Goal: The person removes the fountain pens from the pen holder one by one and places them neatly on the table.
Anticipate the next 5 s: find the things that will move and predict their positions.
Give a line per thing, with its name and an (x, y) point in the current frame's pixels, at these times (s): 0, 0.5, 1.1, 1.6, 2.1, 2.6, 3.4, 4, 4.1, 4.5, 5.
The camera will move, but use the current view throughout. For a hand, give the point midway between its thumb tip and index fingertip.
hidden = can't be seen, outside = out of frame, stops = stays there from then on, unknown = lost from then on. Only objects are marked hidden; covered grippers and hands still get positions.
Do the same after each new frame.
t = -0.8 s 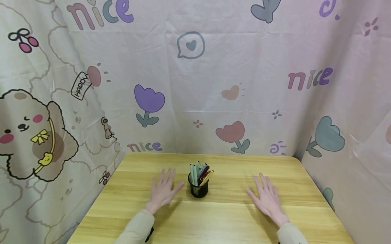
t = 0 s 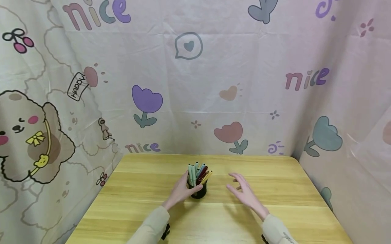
yellow fountain pen: (206, 178) (206, 178) (206, 178) (207, 184) (208, 183) (211, 182) (223, 178) (230, 184) (231, 185) (231, 190) (230, 197)
right hand: (225, 181) (221, 183) (209, 185) (206, 183) (209, 181) (216, 178) (232, 172) (233, 174) (233, 176) (228, 182) (225, 193)

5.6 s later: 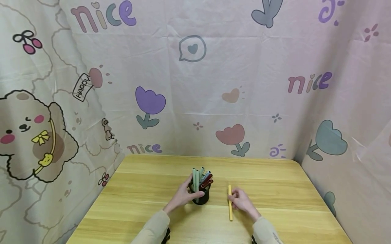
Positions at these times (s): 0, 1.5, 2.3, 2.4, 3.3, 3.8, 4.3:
right hand: (226, 199) (226, 198) (226, 197) (226, 197) (226, 196) (227, 189) (218, 186)

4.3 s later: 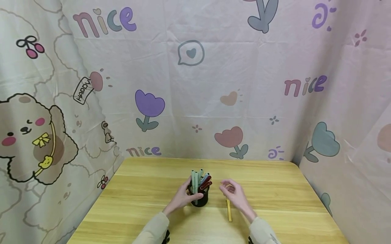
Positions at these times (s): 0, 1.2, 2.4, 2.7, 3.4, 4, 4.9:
dark red fountain pen: (206, 186) (206, 186) (208, 184) (209, 184) (214, 183) (221, 182) (231, 182)
right hand: (216, 187) (205, 185) (208, 184) (211, 183) (219, 180) (228, 177) (236, 178)

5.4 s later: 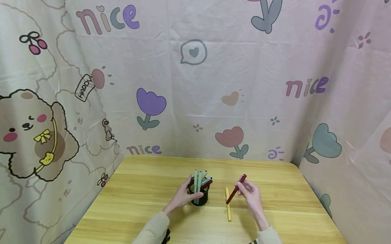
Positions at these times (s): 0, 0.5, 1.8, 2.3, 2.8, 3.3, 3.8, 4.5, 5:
dark red fountain pen: (236, 189) (239, 198) (235, 204) (234, 205) (234, 204) (234, 204) (235, 204) (235, 205) (237, 211)
right hand: (234, 185) (235, 191) (230, 199) (230, 199) (230, 198) (230, 198) (230, 198) (230, 198) (233, 195)

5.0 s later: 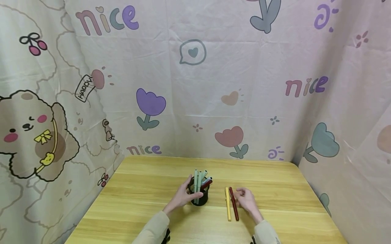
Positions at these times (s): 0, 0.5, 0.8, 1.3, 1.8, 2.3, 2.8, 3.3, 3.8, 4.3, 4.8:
dark red fountain pen: (206, 184) (206, 184) (206, 184) (206, 184) (206, 186) (206, 186) (208, 183) (211, 182) (216, 180) (219, 180) (226, 182)
right hand: (232, 195) (225, 188) (216, 188) (208, 189) (205, 187) (205, 185) (208, 182) (213, 177) (222, 175) (224, 175) (229, 174)

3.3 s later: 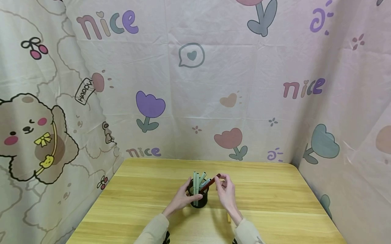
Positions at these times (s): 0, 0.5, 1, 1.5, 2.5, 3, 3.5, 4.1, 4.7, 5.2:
dark red fountain pen: (210, 184) (215, 181) (219, 181) (225, 183) (239, 189) (242, 195) (242, 199) (239, 204) stops
right hand: (213, 179) (221, 176) (223, 176) (228, 175) (237, 180) (239, 187) (238, 191) (235, 197) stops

